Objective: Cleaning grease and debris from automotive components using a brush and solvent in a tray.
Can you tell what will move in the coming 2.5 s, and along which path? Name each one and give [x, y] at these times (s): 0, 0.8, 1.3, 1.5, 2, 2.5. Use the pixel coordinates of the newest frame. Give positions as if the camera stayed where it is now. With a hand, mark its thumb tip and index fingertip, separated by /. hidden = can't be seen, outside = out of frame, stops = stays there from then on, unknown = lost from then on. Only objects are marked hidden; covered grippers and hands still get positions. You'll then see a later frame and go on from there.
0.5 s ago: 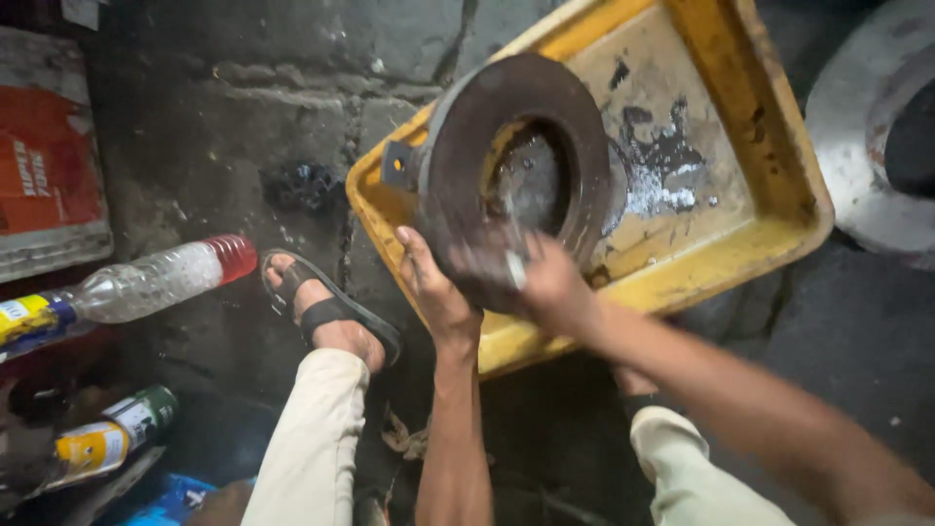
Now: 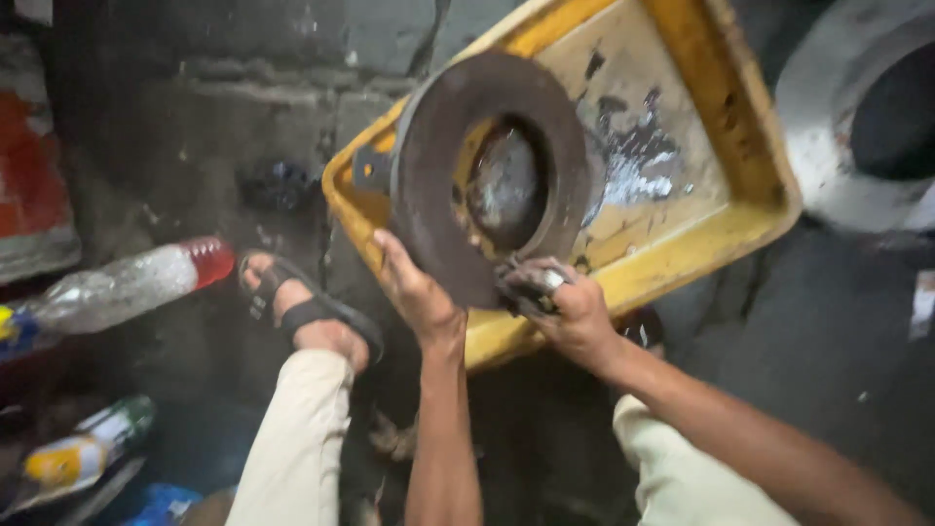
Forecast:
dark metal pressure plate ring: [489, 175] [486, 191] [494, 189] [493, 197] [492, 200] [498, 190]
small dark scrubbing pad: [522, 285] [582, 239] [595, 138] [516, 90] [520, 91] [462, 206]
left hand: [386, 240]/[422, 218] [368, 246]/[413, 222] [398, 247]/[433, 271] [410, 250]/[445, 276] [413, 248]/[445, 278] [411, 259]/[405, 244]
right hand: [527, 297]/[522, 273] [576, 237]/[569, 220] [580, 139]/[583, 124] [523, 106]/[526, 90] [522, 110]/[519, 72] [479, 208]/[448, 173]

